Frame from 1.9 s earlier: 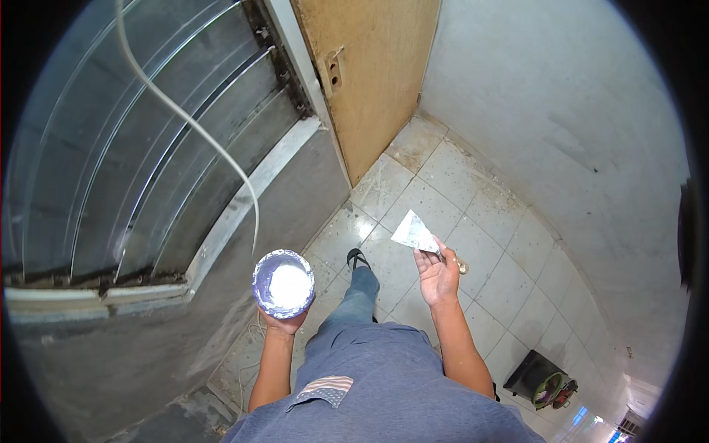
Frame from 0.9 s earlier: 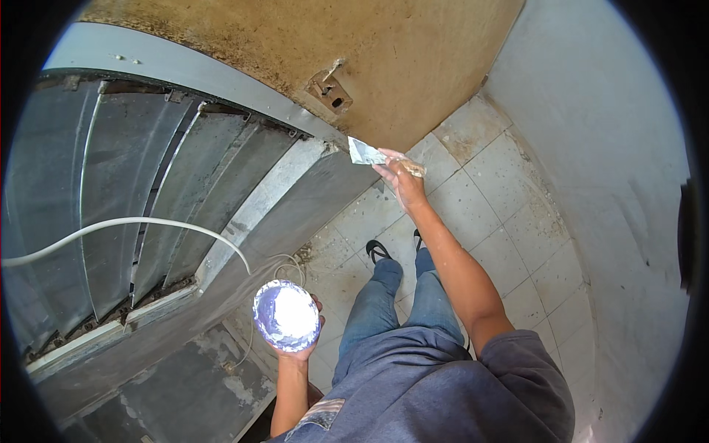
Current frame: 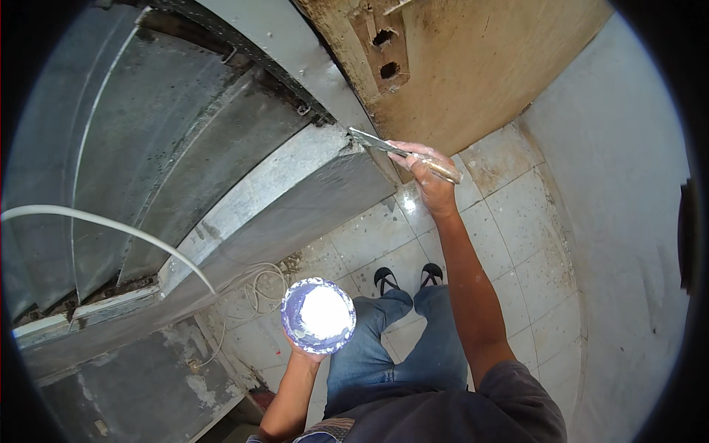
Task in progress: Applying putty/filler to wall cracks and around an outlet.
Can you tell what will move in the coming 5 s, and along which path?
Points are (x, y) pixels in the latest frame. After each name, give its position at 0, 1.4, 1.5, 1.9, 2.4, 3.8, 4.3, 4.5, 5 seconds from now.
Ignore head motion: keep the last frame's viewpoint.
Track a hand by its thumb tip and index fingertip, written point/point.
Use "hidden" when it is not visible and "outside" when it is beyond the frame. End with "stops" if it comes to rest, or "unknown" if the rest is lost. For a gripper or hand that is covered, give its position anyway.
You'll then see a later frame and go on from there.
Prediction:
purple tub of white putty: (318, 316) (336, 230) (342, 230) (344, 234) (338, 239) (355, 229) (363, 232) (366, 231) (371, 228)
putty knife with wooden handle: (403, 154) (352, 208) (369, 208) (386, 169) (394, 152) (407, 212) (381, 231) (377, 239) (378, 240)
left hand: (290, 303)/(320, 287) (323, 226)/(335, 203) (323, 229)/(335, 210) (323, 236)/(339, 219) (319, 240)/(333, 224) (329, 233)/(345, 214) (337, 229)/(357, 216) (340, 226)/(359, 215) (347, 223)/(364, 212)
right hand: (411, 158)/(399, 148) (348, 213)/(346, 201) (366, 211)/(367, 202) (381, 164)/(383, 158) (385, 154)/(385, 137) (408, 210)/(403, 197) (380, 233)/(372, 231) (379, 238)/(370, 237) (376, 242)/(371, 238)

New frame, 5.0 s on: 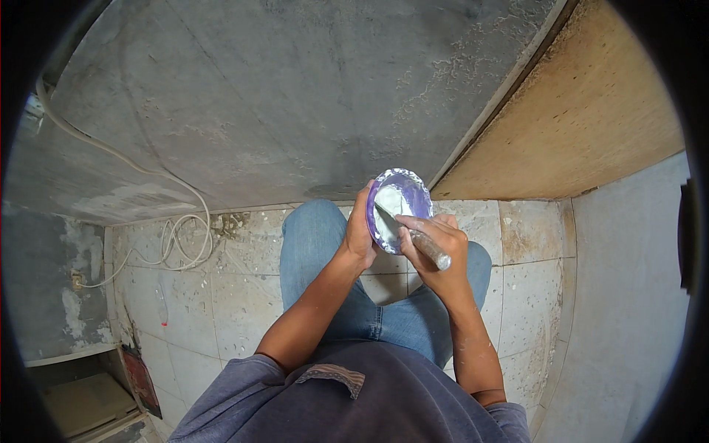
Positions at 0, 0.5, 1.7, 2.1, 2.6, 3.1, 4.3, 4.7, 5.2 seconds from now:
purple tub of white putty: (399, 210) (396, 212) (382, 222) (387, 222) (393, 227) (413, 195) (457, 163) (453, 183) (440, 190)
putty knife with wooden handle: (410, 233) (415, 231) (629, 91) (617, 60) (524, 11) (598, 107) (525, 214) (511, 215) (484, 246)
left hand: (367, 181)/(400, 182) (365, 185)/(396, 185) (358, 197)/(394, 197) (363, 195)/(399, 197) (374, 201)/(408, 203) (387, 171)/(423, 171) (409, 127)/(456, 129) (408, 146)/(451, 147) (399, 159)/(435, 158)
right hand: (404, 234)/(401, 222) (408, 228)/(405, 222) (643, 103)/(631, 76) (613, 47)/(613, 32) (502, 16)/outside (616, 118)/(601, 92) (519, 213)/(529, 190) (505, 213)/(510, 194) (482, 238)/(479, 221)

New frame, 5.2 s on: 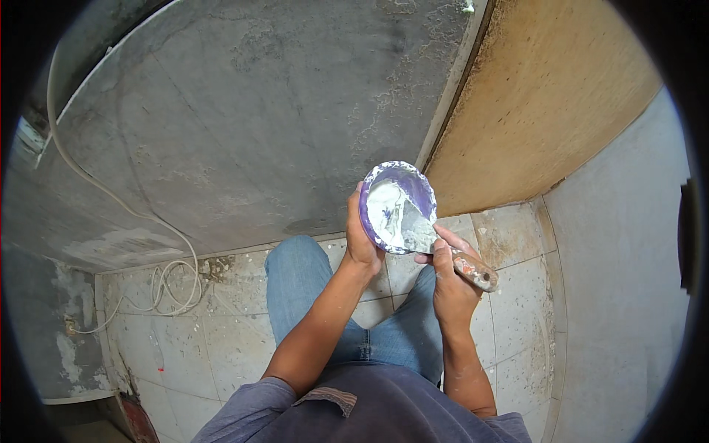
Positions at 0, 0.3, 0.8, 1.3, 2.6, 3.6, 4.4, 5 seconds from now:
purple tub of white putty: (398, 207) (397, 209) (397, 227) (413, 229) (404, 192) (407, 201) (431, 168) (388, 147)
putty knife with wooden handle: (443, 249) (439, 240) (494, 172) (508, 30) (546, 75) (522, 49) (502, 64) (443, 84)
left hand: (356, 185)/(389, 179) (359, 190)/(387, 186) (366, 202)/(401, 198) (384, 201)/(424, 200) (367, 167)/(413, 163) (376, 174)/(418, 172) (398, 142)/(442, 143) (385, 113)/(431, 101)
right hand: (439, 242)/(435, 228) (444, 231)/(436, 221) (514, 175)/(495, 156) (501, 34)/(522, 13) (556, 77)/(548, 56) (514, 44)/(513, 25) (495, 60)/(505, 42) (425, 78)/(452, 39)

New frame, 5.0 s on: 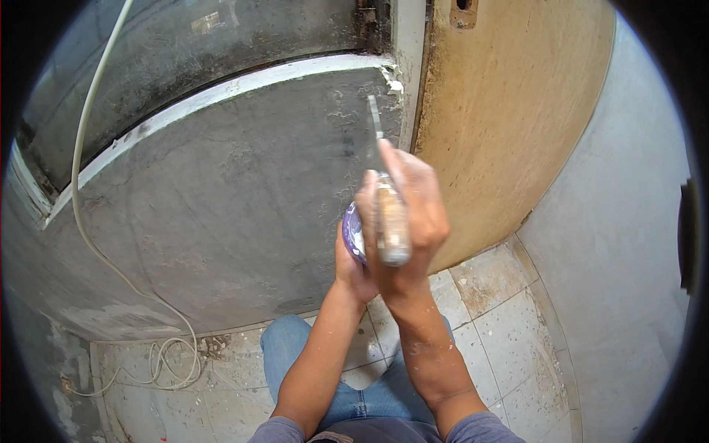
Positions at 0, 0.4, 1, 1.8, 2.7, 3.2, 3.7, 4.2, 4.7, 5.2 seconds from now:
purple tub of white putty: (354, 233) (374, 233) (364, 234) (368, 253) (371, 284) (366, 296) (373, 305) (376, 305) stops
putty knife with wooden handle: (384, 183) (418, 152) (405, 136) (419, 277) (443, 305) (413, 320) (389, 335) (408, 311) (480, 196) (438, 100)
left hand: (348, 205)/(386, 186) (345, 212)/(387, 202) (340, 213)/(379, 204) (325, 236)/(362, 226) (335, 265)/(368, 257) (326, 284)/(357, 270) (332, 295)/(365, 282) unknown
right hand: (371, 180)/(387, 144) (411, 146)/(420, 130) (397, 130)/(408, 114) (423, 281)/(419, 263) (444, 307)/(444, 294) (413, 323)/(416, 308) (385, 339)/(389, 322) (419, 308)/(410, 300) (493, 199)/(484, 178) (430, 97)/(444, 73)

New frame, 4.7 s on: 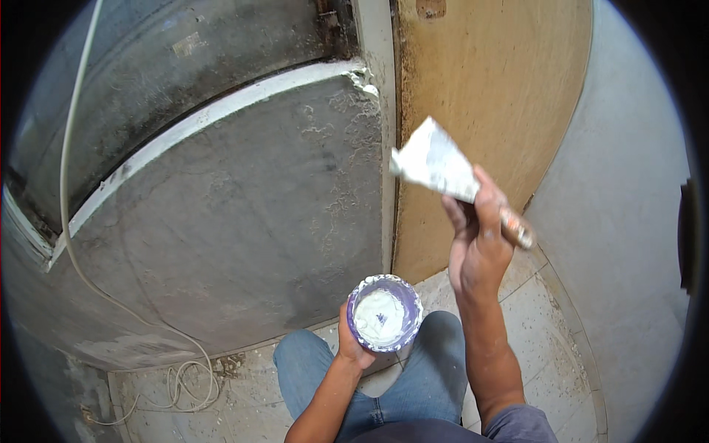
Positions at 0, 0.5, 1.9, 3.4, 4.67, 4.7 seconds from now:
purple tub of white putty: (384, 313) (385, 312) (368, 309) (364, 284) (370, 279) (371, 279)
putty knife with wooden handle: (473, 193) (414, 99) (426, 153) (511, 129) (463, 152) (463, 153)
left hand: (350, 297)/(384, 285) (356, 296)/(391, 285) (335, 295)/(369, 284) (317, 270)/(362, 254) (325, 263)/(371, 248) (325, 263)/(371, 248)
right hand: (487, 194)/(476, 173) (405, 98)/(416, 71) (418, 148)/(427, 135) (509, 130)/(509, 107) (453, 155)/(459, 133) (453, 157)/(459, 135)

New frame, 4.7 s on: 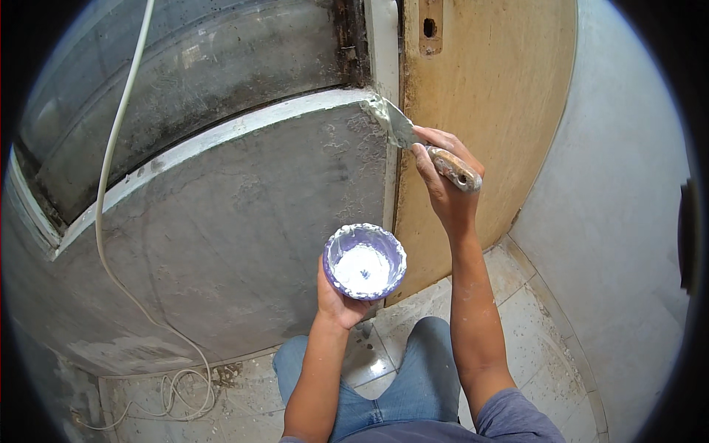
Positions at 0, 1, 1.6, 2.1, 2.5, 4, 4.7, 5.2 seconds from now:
putty knife with wooden handle: (424, 146) (440, 162) (421, 127) (425, 96) (459, 98) (425, 106) (408, 92) (347, 53)
left hand: (327, 247)/(364, 236) (321, 251)/(358, 242) (324, 252)/(360, 241) (323, 252)/(362, 240) (321, 253)/(358, 241) (321, 260)/(358, 250) stops
right hand: (418, 150)/(420, 134) (432, 155)/(433, 147) (411, 122)/(418, 120) (416, 92)/(422, 87) (460, 91)/(456, 84) (421, 112)/(421, 93) (410, 97)/(400, 82) (344, 57)/(351, 48)

